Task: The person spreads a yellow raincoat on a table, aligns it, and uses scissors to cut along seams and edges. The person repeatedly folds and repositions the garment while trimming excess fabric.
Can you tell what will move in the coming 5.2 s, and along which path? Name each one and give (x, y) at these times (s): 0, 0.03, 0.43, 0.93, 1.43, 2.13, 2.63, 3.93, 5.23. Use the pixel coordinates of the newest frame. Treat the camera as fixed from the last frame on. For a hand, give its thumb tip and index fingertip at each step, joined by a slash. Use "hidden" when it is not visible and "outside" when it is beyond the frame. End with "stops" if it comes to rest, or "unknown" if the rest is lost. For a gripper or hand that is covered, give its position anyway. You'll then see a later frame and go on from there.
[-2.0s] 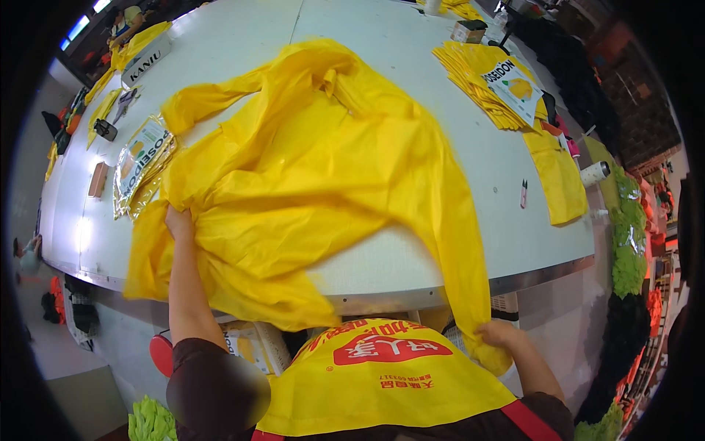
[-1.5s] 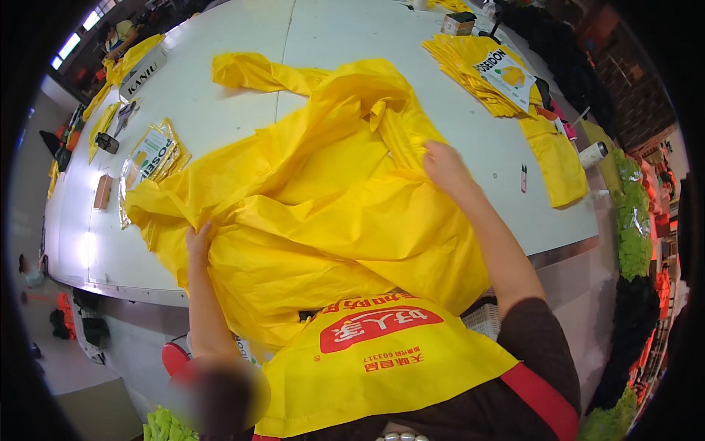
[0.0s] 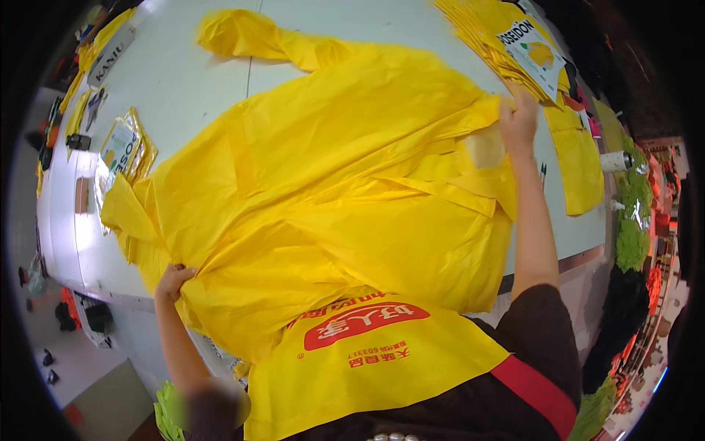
yellow raincoat: (331, 193) (328, 193) (283, 227) (242, 245) (284, 211) (276, 217) (252, 246) (312, 206) (310, 178)
left hand: (194, 271)/(194, 264) (195, 273)/(195, 266) (193, 274)/(195, 262) (187, 269)/(189, 258) (185, 274)/(189, 263) (171, 265)/(173, 261) (169, 286)/(166, 258) (200, 200)/(197, 198) (364, 169)/(356, 166)
right hand: (496, 105)/(499, 93) (476, 111)/(480, 96) (444, 189)/(432, 184) (238, 233)/(247, 225) (215, 267)/(229, 264) (386, 153)/(392, 153) (215, 245)/(229, 237) (425, 137)/(427, 125) (446, 142)/(450, 142)

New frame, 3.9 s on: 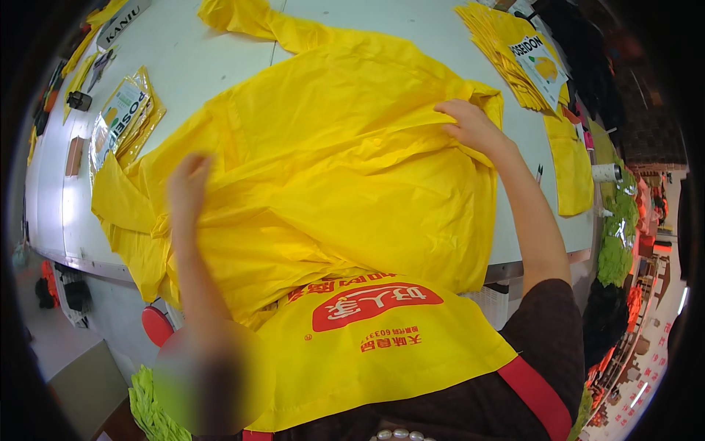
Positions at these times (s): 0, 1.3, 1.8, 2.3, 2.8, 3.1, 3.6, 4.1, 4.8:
yellow raincoat: (325, 176) (319, 153) (288, 173) (264, 195) (260, 191) (259, 193) (260, 193) (253, 194) (301, 147)
left hand: (210, 159)/(206, 158) (376, 148)/(368, 145) (369, 149)/(363, 143) (217, 217)/(216, 211) (217, 204)/(215, 200) (219, 201)/(216, 200) (221, 197)/(218, 199) (222, 196)/(216, 193) (248, 127)/(229, 139)
right hand: (441, 121)/(444, 111) (453, 132)/(456, 134) (440, 122)/(444, 114) (297, 179)/(296, 173) (301, 171)/(304, 165) (304, 171)/(306, 167) (305, 172)/(310, 167) (303, 167)/(315, 164) (269, 165)/(271, 154)

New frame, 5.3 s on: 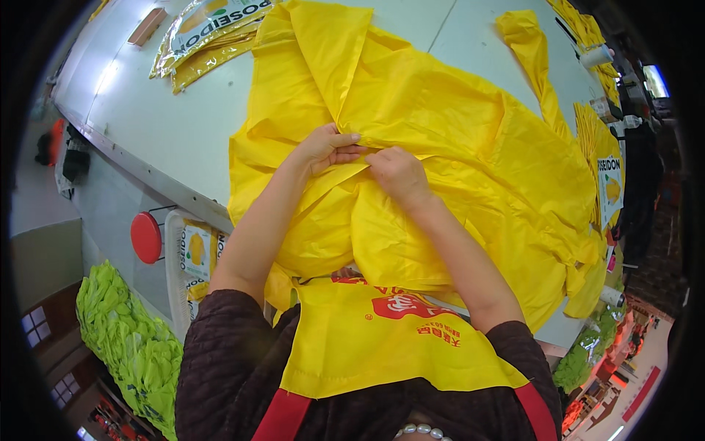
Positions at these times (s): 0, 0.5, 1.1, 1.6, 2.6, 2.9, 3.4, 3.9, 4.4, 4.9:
yellow raincoat: (413, 160) (412, 161) (433, 175) (454, 184) (455, 232) (386, 226) (237, 266) (459, 346) (464, 142) (418, 122)
left hand: (356, 136)/(360, 132) (361, 149)/(365, 139) (362, 148)/(365, 141) (383, 181)/(386, 167) (428, 337)/(436, 289) (257, 335)/(247, 315) (117, 390)/(111, 391) unknown
right hand: (376, 167)/(376, 165) (374, 156)/(375, 145) (373, 163)/(376, 151) (546, 305)/(555, 318) (547, 229)/(573, 223) (495, 207)/(509, 179) outside (504, 327)/(484, 306) (545, 278)/(533, 265) (496, 326)/(489, 313)

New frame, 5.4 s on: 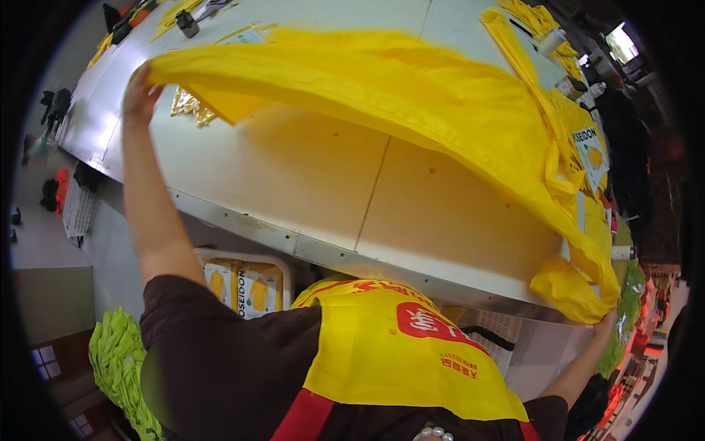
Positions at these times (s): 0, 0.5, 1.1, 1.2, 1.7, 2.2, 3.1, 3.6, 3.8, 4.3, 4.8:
yellow raincoat: (424, 99) (414, 161) (395, 156) (382, 167) (384, 139) (406, 71) (408, 135) (459, 158) (477, 169) (472, 186) (458, 197)
left hand: (146, 64)/(153, 61) (199, 206)/(193, 207) (182, 221)/(167, 214) (182, 174)/(172, 167) (259, 46)/(243, 57) outside (349, 116)/(343, 89) (299, 117)/(288, 99) (298, 144)/(282, 124) (290, 194)/(271, 170) (448, 274)/(456, 267)
right hand: (610, 300)/(603, 294) (578, 307)/(582, 304) (545, 288)/(545, 284) (546, 237)/(546, 237) (510, 110)/(504, 101) (566, 127)/(567, 129) (448, 100)/(463, 89) (537, 208)/(555, 204) (544, 232)/(560, 229) (521, 250)/(534, 249) (488, 314)/(483, 303)

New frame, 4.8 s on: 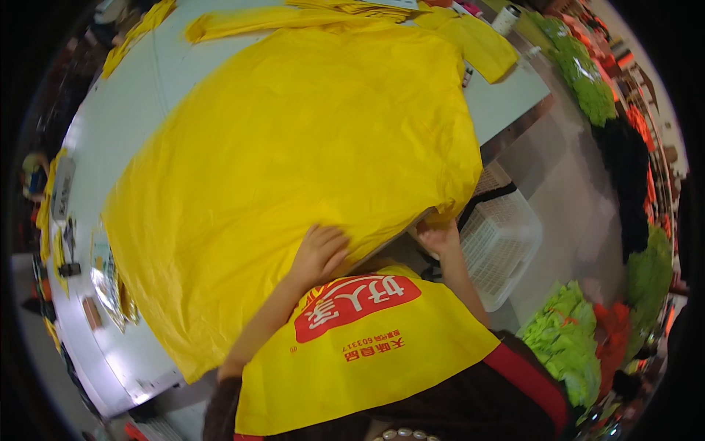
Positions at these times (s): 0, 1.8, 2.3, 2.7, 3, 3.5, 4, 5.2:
yellow raincoat: (297, 176) (254, 212) (282, 184) (288, 169) (283, 174) (287, 169) (284, 183) (248, 234)
left hand: (344, 253)/(345, 239) (178, 370)/(176, 372) (182, 187)/(175, 193) (169, 310)/(166, 304) (182, 311)/(193, 308) (163, 343)/(162, 336) (166, 363)/(156, 356) (214, 322)/(214, 328)
right hand: (449, 212)/(435, 209) (415, 214)/(409, 187) (433, 103)/(427, 91) (428, 86)/(436, 89) (421, 86)/(419, 80) (442, 77)/(442, 81) (416, 86)/(413, 73) (417, 210)/(386, 203)

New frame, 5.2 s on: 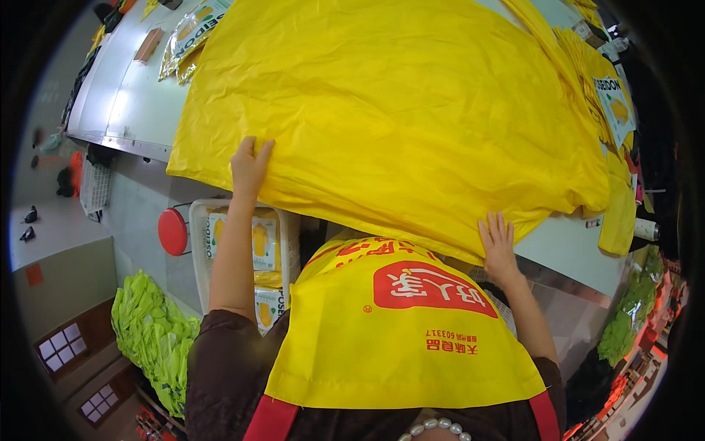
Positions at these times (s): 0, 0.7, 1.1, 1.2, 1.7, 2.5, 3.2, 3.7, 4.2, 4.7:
yellow raincoat: (386, 121) (375, 108) (384, 121) (386, 113) (433, 109) (525, 159) (528, 137) (529, 142) stops
left hand: (269, 145)/(260, 150) (206, 183)/(203, 183) (166, 192)/(162, 189) (166, 159)/(163, 160) (293, 97)/(280, 83) (367, 88)/(368, 69) (552, 193)/(551, 170) (550, 191)/(549, 172) (557, 186)/(552, 167) (558, 195)/(562, 182)
right hand: (493, 249)/(485, 221) (510, 264)/(504, 248) (541, 244)/(532, 237) (543, 202)/(536, 196) (513, 141)/(526, 129) (591, 253)/(588, 251) (565, 237)/(574, 231) (565, 247)/(570, 239) (550, 253)/(557, 242) (565, 241)/(576, 236)

